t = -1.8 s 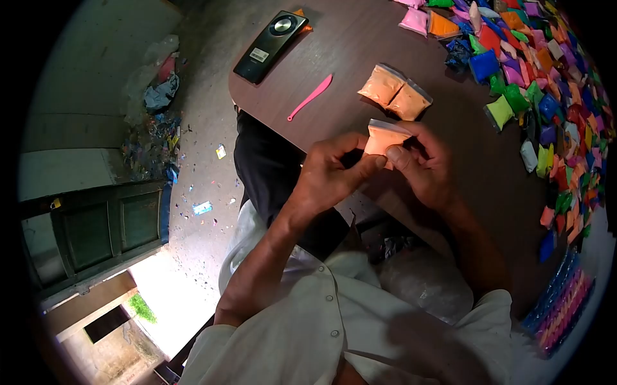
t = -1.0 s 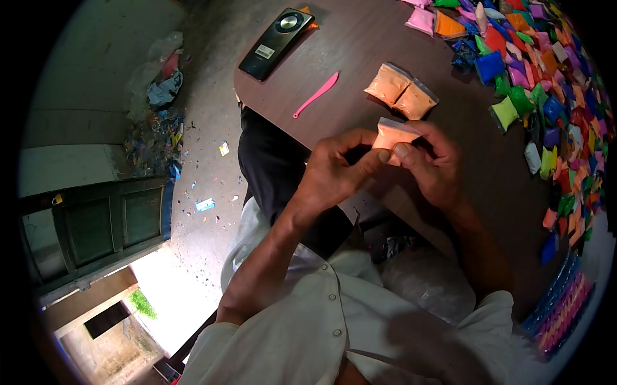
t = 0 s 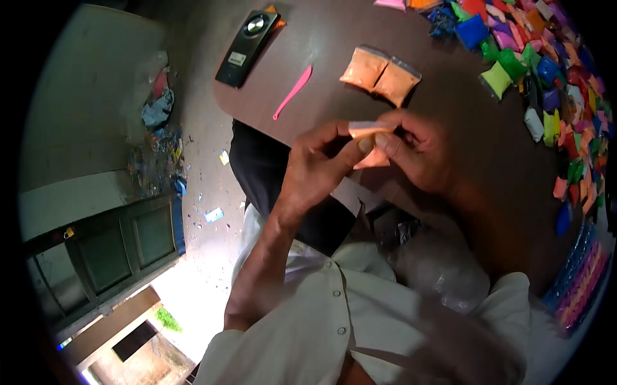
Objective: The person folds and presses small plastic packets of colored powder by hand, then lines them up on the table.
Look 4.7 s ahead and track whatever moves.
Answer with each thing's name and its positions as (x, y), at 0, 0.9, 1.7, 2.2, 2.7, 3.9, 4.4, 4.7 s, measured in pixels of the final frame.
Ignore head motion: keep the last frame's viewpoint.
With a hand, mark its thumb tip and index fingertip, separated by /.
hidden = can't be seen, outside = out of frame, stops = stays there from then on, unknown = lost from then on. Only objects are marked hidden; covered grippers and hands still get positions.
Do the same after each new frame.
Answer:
orange powder packet: (371, 142) (372, 155) (369, 149) (362, 150) (372, 153) (362, 142) (363, 136) (369, 133)
left hand: (370, 141)/(369, 135) (361, 134)/(367, 134) (363, 139)/(366, 136) (362, 148)/(364, 141) (361, 145)/(368, 137) (351, 149)/(354, 135) (366, 147)/(368, 132) (372, 149)/(371, 125)
right hand: (383, 138)/(374, 129) (383, 141)/(380, 136) (374, 154)/(374, 141) (373, 162)/(379, 148) (373, 161)/(388, 154) (371, 153)/(369, 135) (378, 139)/(371, 129) (381, 135)/(375, 124)

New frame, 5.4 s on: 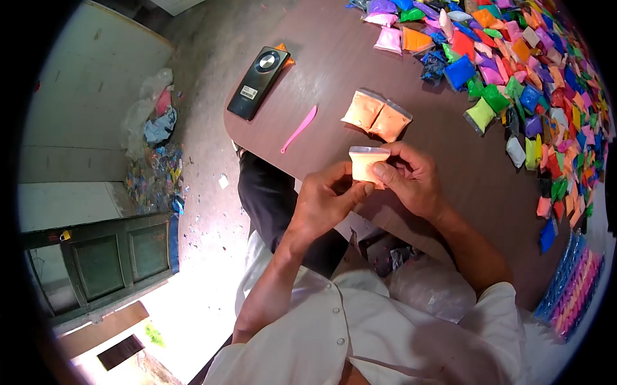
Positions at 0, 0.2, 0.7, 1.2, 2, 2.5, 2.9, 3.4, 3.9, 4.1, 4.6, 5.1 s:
orange powder packet: (367, 166) (365, 169) (364, 174) (362, 181) (366, 177) (366, 172) (365, 173) (366, 171) (363, 172) (369, 165) (369, 167) (367, 172)
left hand: (371, 186)/(368, 173) (366, 186)/(365, 174) (361, 182)/(361, 174) (358, 180)/(362, 173) (366, 184)/(368, 177) (366, 184)/(366, 171) (366, 185)/(367, 171) (368, 186)/(367, 170) (365, 188)/(363, 171) (372, 187)/(367, 167) (364, 181)/(366, 165) (363, 179)/(365, 170)
right hand: (379, 168)/(371, 151) (376, 173)/(367, 157) (374, 177)/(367, 162) (371, 181)/(369, 172) (374, 175)/(370, 168) (375, 175)/(367, 161) (375, 175)/(367, 162) (374, 172)/(367, 160) (372, 177)/(369, 168) (379, 166)/(375, 156) (379, 169)/(373, 156) (377, 173)/(371, 162)

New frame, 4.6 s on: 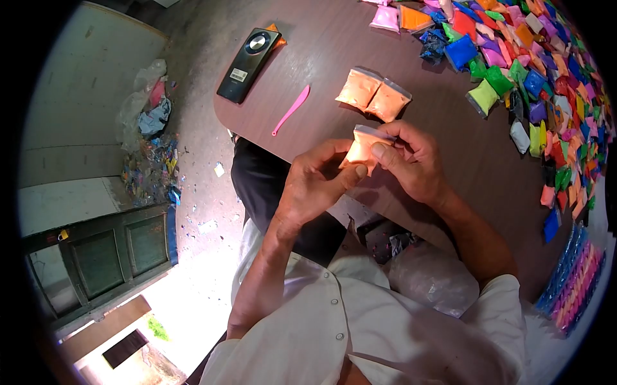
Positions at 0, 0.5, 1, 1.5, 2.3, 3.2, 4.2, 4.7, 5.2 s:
orange powder packet: (365, 148) (364, 154) (362, 164) (358, 170) (354, 164) (346, 180) (352, 177) stops
pink plastic knife: (292, 110) (292, 110) (292, 110) (292, 110) (312, 137) (345, 174) (356, 176) (332, 146) (359, 152)
left hand: (360, 164)/(363, 146) (360, 161)/(362, 151) (354, 153)/(357, 151) (346, 149)/(352, 155) (314, 179)/(303, 148) (329, 195)/(329, 186) (337, 179)/(335, 178) (314, 161)/(308, 162) (349, 155)/(339, 153)
right hand: (377, 150)/(370, 137) (374, 154)/(368, 143) (372, 160)/(371, 155) (368, 165)/(367, 160) (371, 178)/(376, 156) (363, 198)/(357, 188) (362, 198)/(357, 188) (366, 196)/(356, 185) (364, 200)/(357, 190)

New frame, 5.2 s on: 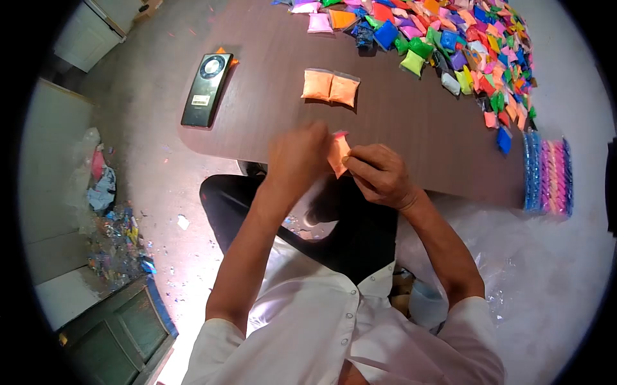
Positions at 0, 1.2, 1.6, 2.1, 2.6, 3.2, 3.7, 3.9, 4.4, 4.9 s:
pink plastic knife: (334, 136) (328, 160) (321, 154) (319, 149) (301, 143) (304, 158) (327, 169) (331, 160) (310, 145) (323, 146)
left hand: (330, 137)/(321, 138) (320, 163)/(308, 167) (318, 156)/(307, 160) (318, 155)/(309, 163) (294, 149)/(289, 150) (297, 163)/(292, 163) (319, 177)/(315, 174) (325, 166)/(319, 164) (311, 156)/(305, 158) (321, 155)/(315, 158)
right hand: (355, 170)/(349, 161) (355, 176)/(357, 168) (349, 169)/(352, 154) (350, 167)/(352, 151) (347, 168)/(352, 152) (363, 151)/(360, 141) (357, 148)/(361, 144) (357, 148)/(358, 139) (359, 145)/(360, 147) (359, 146)/(361, 149)

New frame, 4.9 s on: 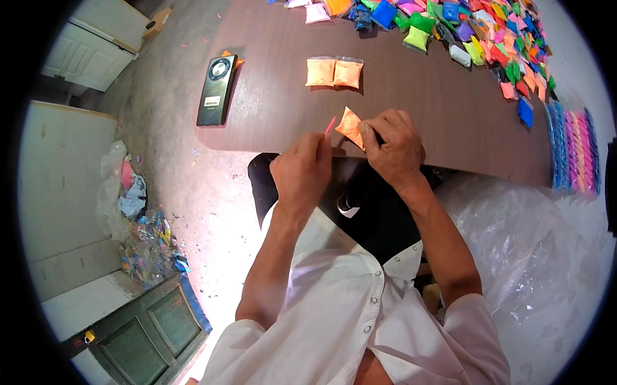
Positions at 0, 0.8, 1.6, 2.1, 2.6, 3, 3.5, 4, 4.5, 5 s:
orange powder packet: (353, 128) (350, 129) (349, 130) (350, 128) (349, 127) (346, 124) (360, 107) (367, 74) (370, 72) (378, 73)
pink plastic knife: (329, 129) (345, 133) (345, 128) (282, 104) (278, 95) stops
left hand: (327, 139)/(322, 142) (338, 130)/(333, 131) (335, 128)/(329, 129) (280, 110)/(274, 114) (274, 103)/(270, 104) stops
right hand: (367, 126)/(369, 129) (355, 142)/(362, 128) (359, 141)/(362, 130) (363, 139)/(363, 120) (343, 161)/(354, 124) (344, 150)/(356, 116) (366, 127)/(368, 110) (376, 90)/(376, 78) (378, 89)/(376, 75) (387, 98)/(390, 80)

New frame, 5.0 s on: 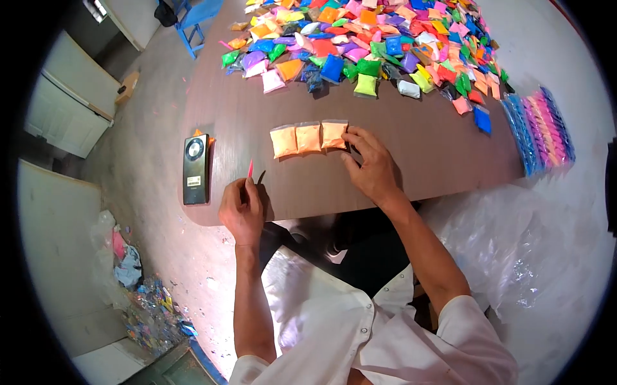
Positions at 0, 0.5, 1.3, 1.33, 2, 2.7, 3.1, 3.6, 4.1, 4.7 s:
right hand: (346, 155)/(345, 138) (346, 148)/(342, 134) (349, 147)/(347, 130) (350, 147)/(347, 130) (362, 148)/(355, 133) (361, 145)/(357, 143) (360, 144)/(354, 141) (379, 122)/(375, 117) (428, 100)/(430, 97) (446, 70)/(448, 64)

